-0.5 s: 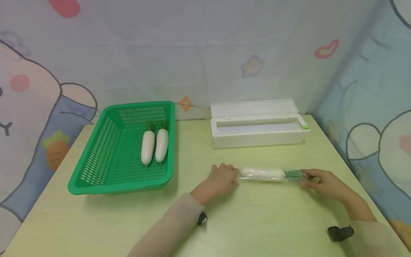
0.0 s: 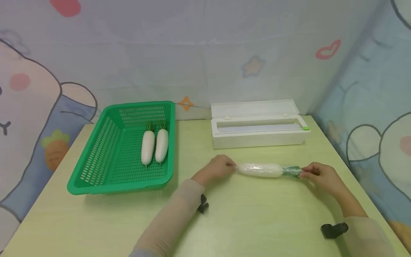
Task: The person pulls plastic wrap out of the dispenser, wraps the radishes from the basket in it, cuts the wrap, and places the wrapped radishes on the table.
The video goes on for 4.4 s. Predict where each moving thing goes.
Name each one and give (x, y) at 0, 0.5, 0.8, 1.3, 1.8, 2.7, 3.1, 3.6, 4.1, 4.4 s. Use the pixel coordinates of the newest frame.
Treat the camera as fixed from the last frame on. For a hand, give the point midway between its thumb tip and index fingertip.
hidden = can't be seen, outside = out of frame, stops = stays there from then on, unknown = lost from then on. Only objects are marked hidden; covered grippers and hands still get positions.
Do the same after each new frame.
white radish in plastic wrap: (265, 170) (258, 158) (245, 182) (246, 175) (214, 174) (178, 181) (185, 181) (187, 176) stops
left hand: (233, 165) (226, 143) (229, 148) (214, 155) (189, 187) (174, 203) (178, 203) (192, 177) (216, 121) (227, 110)
right hand: (293, 170) (291, 176) (259, 225) (279, 196) (238, 149) (185, 146) (185, 148) (192, 144) (240, 115) (277, 103)

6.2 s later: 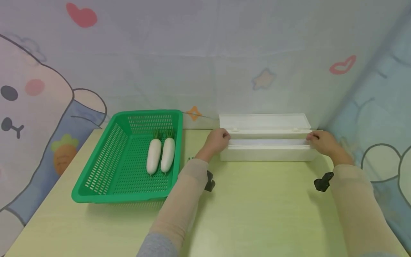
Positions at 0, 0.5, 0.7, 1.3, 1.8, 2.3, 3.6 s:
clear plastic wrap sheet: (269, 140) (268, 138) (269, 138) (270, 136) (270, 133) (271, 130) (274, 122)
left hand: (227, 137) (228, 131) (229, 129) (228, 123) (228, 119) (228, 114) (232, 98)
right hand: (299, 136) (300, 130) (302, 128) (304, 123) (306, 118) (310, 113) (320, 97)

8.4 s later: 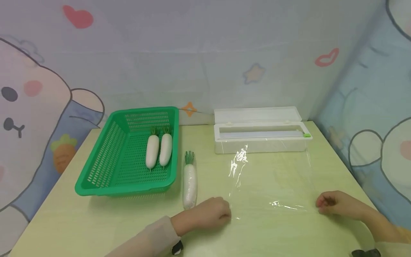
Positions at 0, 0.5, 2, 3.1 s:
white radish with green leaves: (152, 150) (152, 150) (153, 150) (148, 139)
left hand: (225, 214) (199, 141) (154, 135) (152, 130)

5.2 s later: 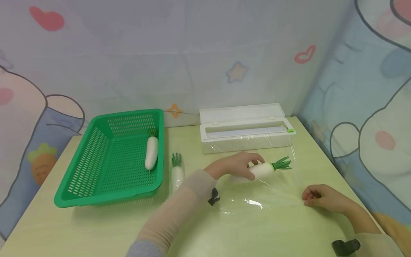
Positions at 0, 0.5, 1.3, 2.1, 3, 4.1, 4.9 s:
white radish with green leaves: (257, 171) (256, 179) (257, 185) stops
clear plastic wrap sheet: (256, 179) (255, 173) (256, 171) (256, 171) (257, 174) (254, 170) (253, 167)
left hand: (253, 167) (253, 175) (254, 181) (249, 184) (221, 212) (219, 191) (219, 184)
right hand: (296, 197) (297, 197) (297, 196) (299, 192) (300, 193) (299, 178) (286, 174)

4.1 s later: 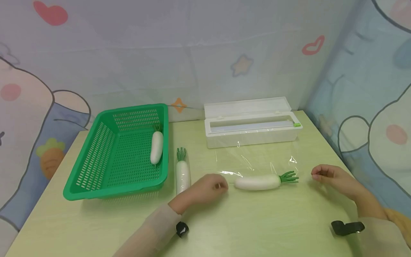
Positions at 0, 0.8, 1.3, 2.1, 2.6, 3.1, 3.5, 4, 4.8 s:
white radish with green leaves: (261, 182) (261, 182) (261, 182) (261, 183) (261, 182) (261, 178) (260, 172) (257, 167) (255, 162)
clear plastic wrap sheet: (259, 165) (258, 163) (257, 163) (257, 164) (257, 164) (257, 161) (256, 157) (256, 153) (255, 148)
left hand: (224, 186) (223, 179) (223, 179) (250, 196) (255, 197) (251, 185) (248, 175) (245, 170) (241, 160)
right hand: (305, 174) (291, 169) (294, 164) (268, 197) (266, 189) (264, 180) (259, 174) (256, 166) (255, 158)

